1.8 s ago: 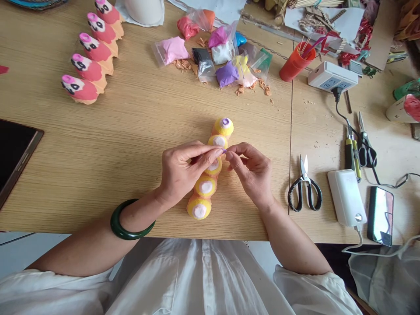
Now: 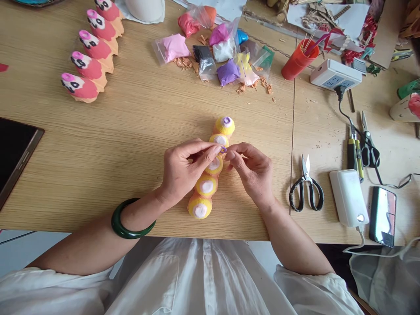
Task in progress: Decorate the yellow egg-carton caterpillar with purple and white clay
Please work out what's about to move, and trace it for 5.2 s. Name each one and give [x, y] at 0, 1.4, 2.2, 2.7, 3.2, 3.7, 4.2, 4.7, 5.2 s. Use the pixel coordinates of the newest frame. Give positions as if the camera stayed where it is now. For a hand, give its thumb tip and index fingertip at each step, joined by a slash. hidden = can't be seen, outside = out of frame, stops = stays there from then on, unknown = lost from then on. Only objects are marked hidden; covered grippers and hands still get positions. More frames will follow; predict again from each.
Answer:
small purple clay ring: [224, 150] [217, 137] [219, 139] [219, 139] stops
left hand: [223, 147]/[222, 154] [217, 135]/[220, 135] [217, 133]/[219, 136] [220, 136]/[219, 138] [222, 142]/[222, 136] [222, 142]/[222, 137] [221, 139]/[220, 138] [220, 142]/[221, 138] [220, 139]/[221, 138]
right hand: [225, 152]/[224, 158] [222, 137]/[226, 147] [227, 138]/[223, 144] [227, 137]/[224, 143] [232, 150]/[224, 141] stops

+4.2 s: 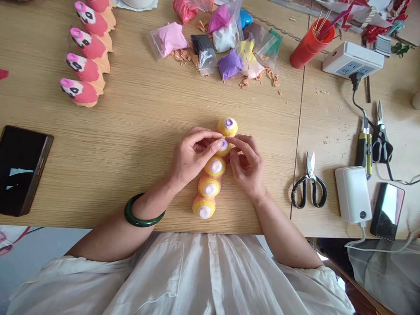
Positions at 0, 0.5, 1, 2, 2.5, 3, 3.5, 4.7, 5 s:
left hand: [223, 141]/[222, 139] [222, 145]/[223, 139] [221, 141]/[223, 139] [221, 141]/[223, 139] [223, 143]/[223, 139] [221, 142]/[223, 139] [222, 143]/[223, 139] [227, 146]/[225, 139] [203, 128]/[207, 140]
right hand: [234, 151]/[223, 141] [234, 151]/[224, 142] [233, 151]/[224, 141] [232, 153]/[222, 143] [232, 153]/[222, 143] [232, 153]/[222, 143] [232, 153]/[222, 143] [232, 152]/[223, 143] [253, 137]/[246, 135]

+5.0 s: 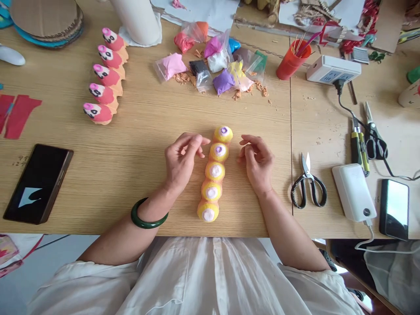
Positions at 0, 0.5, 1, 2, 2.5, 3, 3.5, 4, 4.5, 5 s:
bag of purple clay: [224, 81] [224, 81] [224, 81] [224, 81] [223, 90] [205, 91] [163, 191] [178, 219] [204, 260] [198, 262]
left hand: [201, 135]/[206, 146] [190, 129]/[183, 150] [197, 135]/[200, 131] [197, 108]/[204, 103] [223, 99]/[227, 73] [216, 98]/[205, 90] [180, 193]/[170, 187] [190, 221]/[180, 215] [211, 248]/[218, 237] [201, 259]/[210, 233]
right hand: [246, 141]/[241, 140] [263, 133]/[248, 147] [250, 131]/[247, 134] [248, 127]/[242, 126] [254, 131]/[247, 130] [252, 127]/[247, 126] [250, 148]/[247, 144] [250, 203]/[245, 195] [209, 278]/[210, 267] [211, 281]/[208, 273]

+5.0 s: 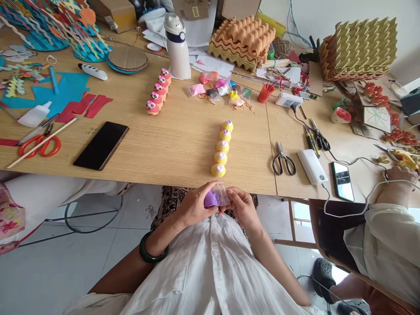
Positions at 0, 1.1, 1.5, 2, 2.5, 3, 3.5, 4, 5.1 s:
left hand: [214, 205]/[221, 184] [217, 198]/[206, 208] [213, 200]/[206, 212] [210, 200]/[206, 212] [224, 203]/[220, 185] [215, 195]/[217, 184] [213, 197]/[224, 179] [212, 210]/[223, 187] [208, 199]/[214, 185]
right hand: [228, 189]/[222, 200] [212, 202]/[215, 209] [216, 205]/[219, 211] [219, 201]/[218, 209] [224, 192]/[220, 196] [227, 191]/[227, 192] [219, 199]/[209, 193] [214, 207]/[212, 207] [241, 181]/[234, 187]

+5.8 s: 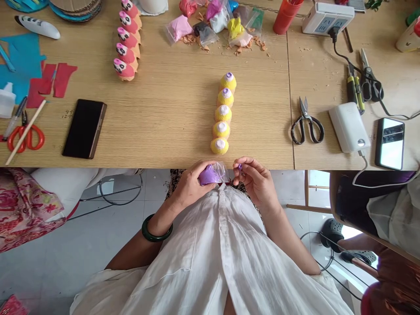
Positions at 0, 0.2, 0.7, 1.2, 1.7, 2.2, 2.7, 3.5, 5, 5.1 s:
bag of purple clay: [211, 175] [211, 175] [209, 177] [214, 177] [209, 174] [211, 191] [210, 200] [208, 191] [226, 42] [226, 42]
left hand: [212, 180]/[217, 164] [211, 179]/[218, 164] [214, 175]/[217, 165] [224, 184]/[219, 172] [217, 172]/[216, 176] [215, 177]/[213, 186] [211, 185]/[209, 196] [212, 175]/[205, 186] [193, 147]/[188, 157] [193, 147]/[189, 157]
right hand: [239, 164]/[238, 163] [235, 168]/[231, 172] [228, 181]/[216, 179] [225, 172]/[228, 180] [217, 179]/[226, 178] [216, 184]/[224, 191] [213, 197]/[223, 195] [211, 191]/[222, 186] unknown

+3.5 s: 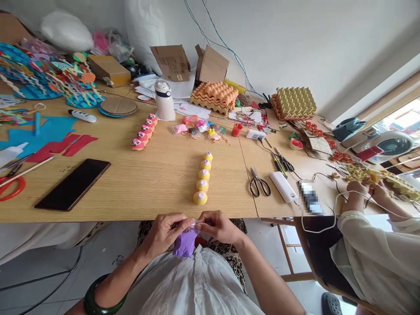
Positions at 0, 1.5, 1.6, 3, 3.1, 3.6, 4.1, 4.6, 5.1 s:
bag of purple clay: [186, 241] [205, 137] stops
left hand: [192, 220]/[183, 235] [175, 199]/[168, 208] [176, 199]/[169, 208] [173, 196]/[172, 206] [173, 196]/[172, 206] [171, 198]/[169, 208] unknown

